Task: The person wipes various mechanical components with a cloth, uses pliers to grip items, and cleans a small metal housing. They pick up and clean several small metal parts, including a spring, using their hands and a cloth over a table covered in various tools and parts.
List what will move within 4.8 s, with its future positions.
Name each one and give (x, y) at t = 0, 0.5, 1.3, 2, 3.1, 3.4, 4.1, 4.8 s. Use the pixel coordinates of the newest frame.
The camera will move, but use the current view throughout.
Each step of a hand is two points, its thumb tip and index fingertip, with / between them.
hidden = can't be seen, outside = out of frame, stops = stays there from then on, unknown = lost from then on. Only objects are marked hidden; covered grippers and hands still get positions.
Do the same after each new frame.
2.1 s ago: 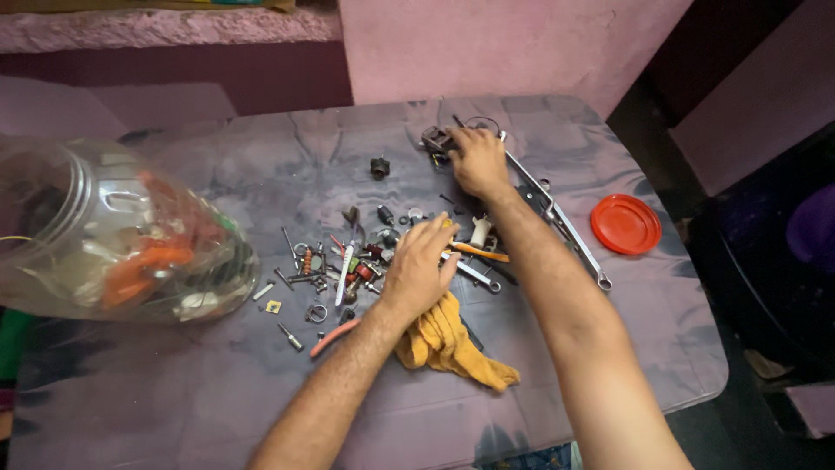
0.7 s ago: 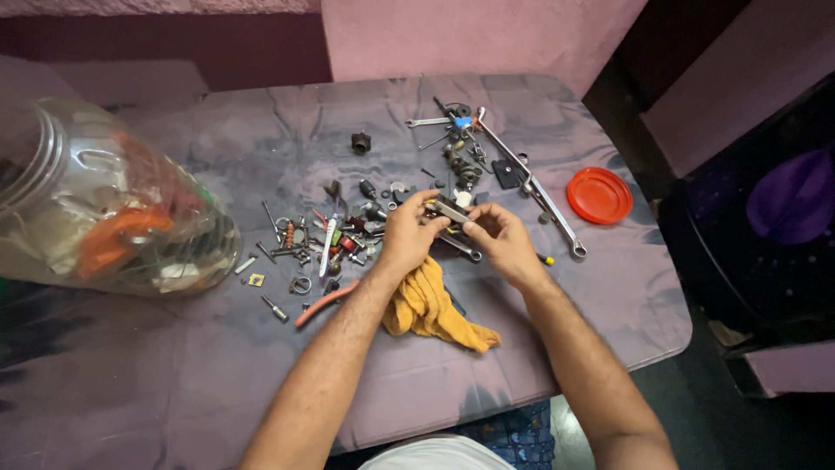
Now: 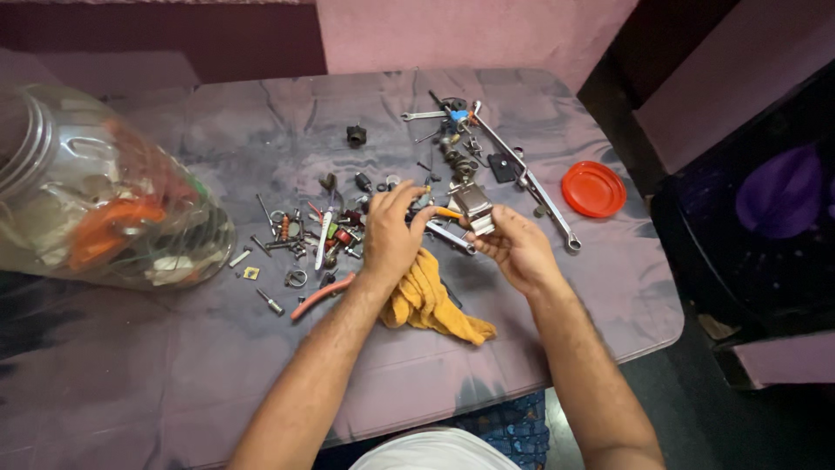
hinged metal buckle: (474, 208) (419, 247) (390, 249) (347, 248) (398, 285) (398, 284) (331, 262) (305, 282)
yellow cloth: (431, 300) (431, 300) (431, 300) (413, 263) (430, 272) (407, 304) (452, 330) (454, 336)
purple and white toothbrush: (324, 232) (324, 232) (324, 232) (324, 232) (324, 232) (324, 232) (324, 232) (351, 249)
left hand: (432, 213)/(421, 188) (431, 277)/(408, 213) (345, 230)/(372, 217) (305, 234)/(355, 216) (370, 259)/(404, 273) (366, 256)/(400, 262) (299, 245)/(342, 251) (269, 267)/(313, 262)
right hand: (499, 206)/(477, 212) (452, 244)/(438, 248) (433, 257)/(423, 257) (405, 294)/(412, 269) (433, 258)/(433, 240) (405, 291)/(399, 266) (432, 273)/(422, 254) (316, 241)/(318, 223)

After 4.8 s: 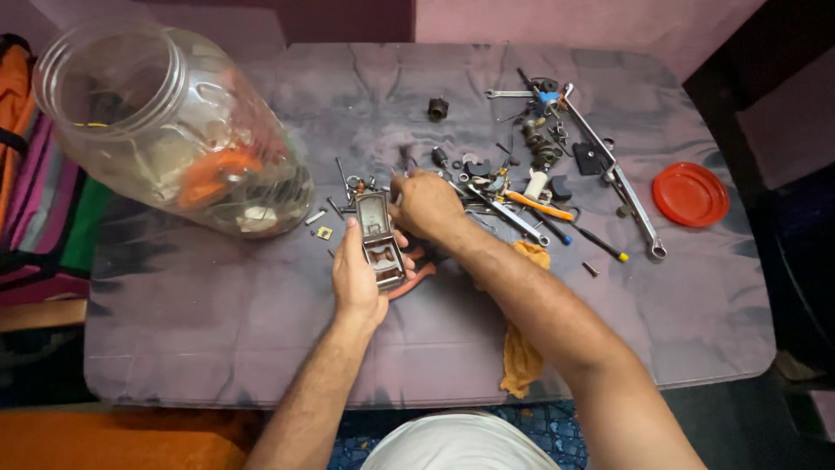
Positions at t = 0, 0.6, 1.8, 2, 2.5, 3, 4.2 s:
hinged metal buckle: (380, 240) (403, 239) (418, 240) (417, 241) (415, 240) (420, 252) (392, 221)
purple and white toothbrush: (436, 206) (451, 230) (465, 227) (458, 231) (462, 222) (470, 238) (510, 241)
left hand: (349, 221)/(389, 223) (373, 214)/(404, 208) (398, 220)/(418, 211) (397, 219)/(419, 207) (393, 218)/(412, 202) (396, 225)/(413, 204) (360, 213)/(401, 200)
right hand: (390, 204)/(395, 186) (460, 230)/(459, 226) (477, 223)/(476, 217) (480, 219)/(475, 219) (476, 220)/(472, 213) (482, 236)/(481, 231) (503, 253)/(498, 234)

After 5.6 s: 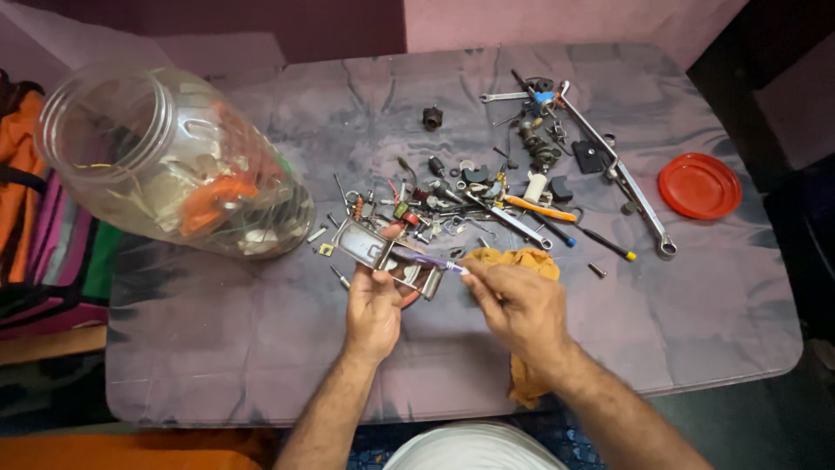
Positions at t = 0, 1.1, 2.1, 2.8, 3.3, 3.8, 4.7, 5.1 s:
hinged metal buckle: (389, 258) (376, 247) (383, 247) (376, 243) (401, 258) (428, 272) (447, 261) (456, 266)
purple and white toothbrush: (454, 268) (445, 298) (470, 298) (479, 284) (492, 287) (485, 268) (515, 244) (515, 247)
left hand: (378, 274)/(392, 232) (365, 263)/(376, 225) (369, 257)/(377, 224) (363, 254)/(377, 230) (371, 259)/(396, 243) (428, 277)/(430, 262) (414, 283)/(377, 248) (467, 291)/(415, 242)
right hand: (465, 284)/(464, 266) (460, 302)/(458, 283) (479, 305)/(477, 289) (485, 304)/(485, 289) (477, 312)/(490, 279) (469, 292)/(470, 279) (507, 270)/(492, 276) (507, 275)/(488, 281)

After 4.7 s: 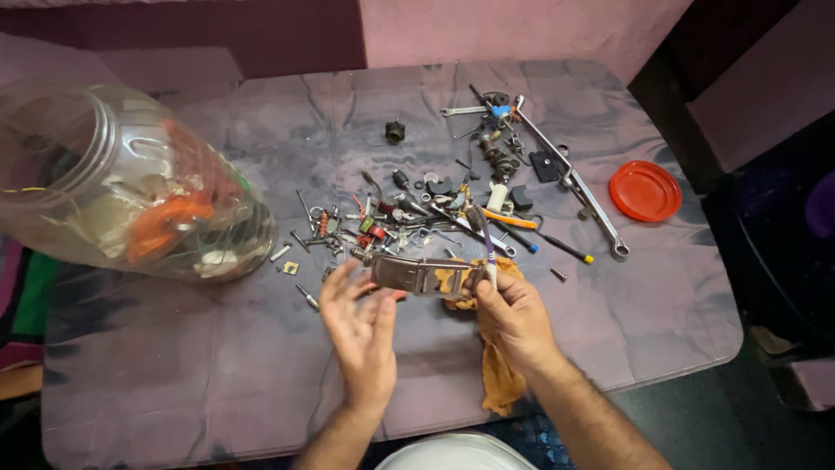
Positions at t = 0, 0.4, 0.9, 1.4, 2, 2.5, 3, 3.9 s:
hinged metal buckle: (424, 277) (433, 281) (432, 290) (431, 288) (416, 299) (376, 293) (371, 295) (389, 302)
purple and white toothbrush: (489, 257) (490, 260) (484, 277) (485, 277) (463, 275) (431, 310) (419, 312) (464, 303)
left hand: (392, 300)/(353, 267) (445, 306)/(392, 259) (464, 319)/(400, 260) (460, 319)/(398, 260) (431, 300)/(432, 276) (330, 278)/(393, 265) (334, 269)/(396, 281) (425, 329)/(394, 293)
right hand: (483, 284)/(468, 289) (483, 288)/(465, 295) (470, 305)/(459, 305) (470, 307)/(456, 297) (444, 301)/(444, 293) (445, 316)/(441, 296) (443, 323)/(436, 304) (469, 313)/(463, 297)

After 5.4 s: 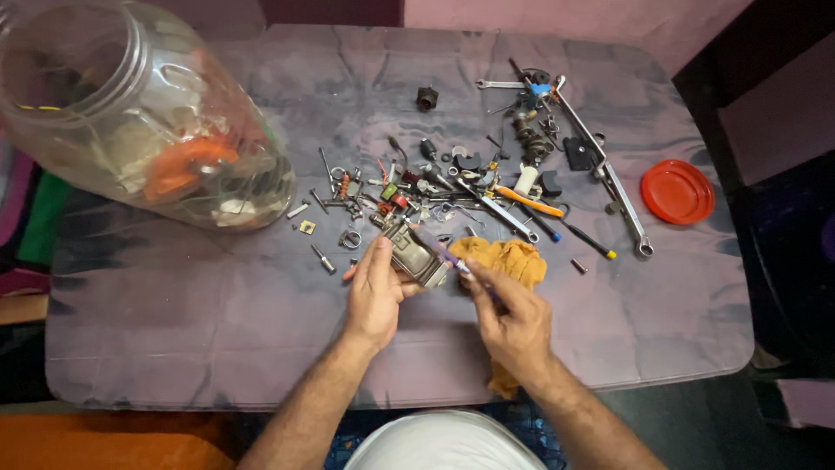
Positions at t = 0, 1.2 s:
purple and white toothbrush: (462, 268) (447, 289)

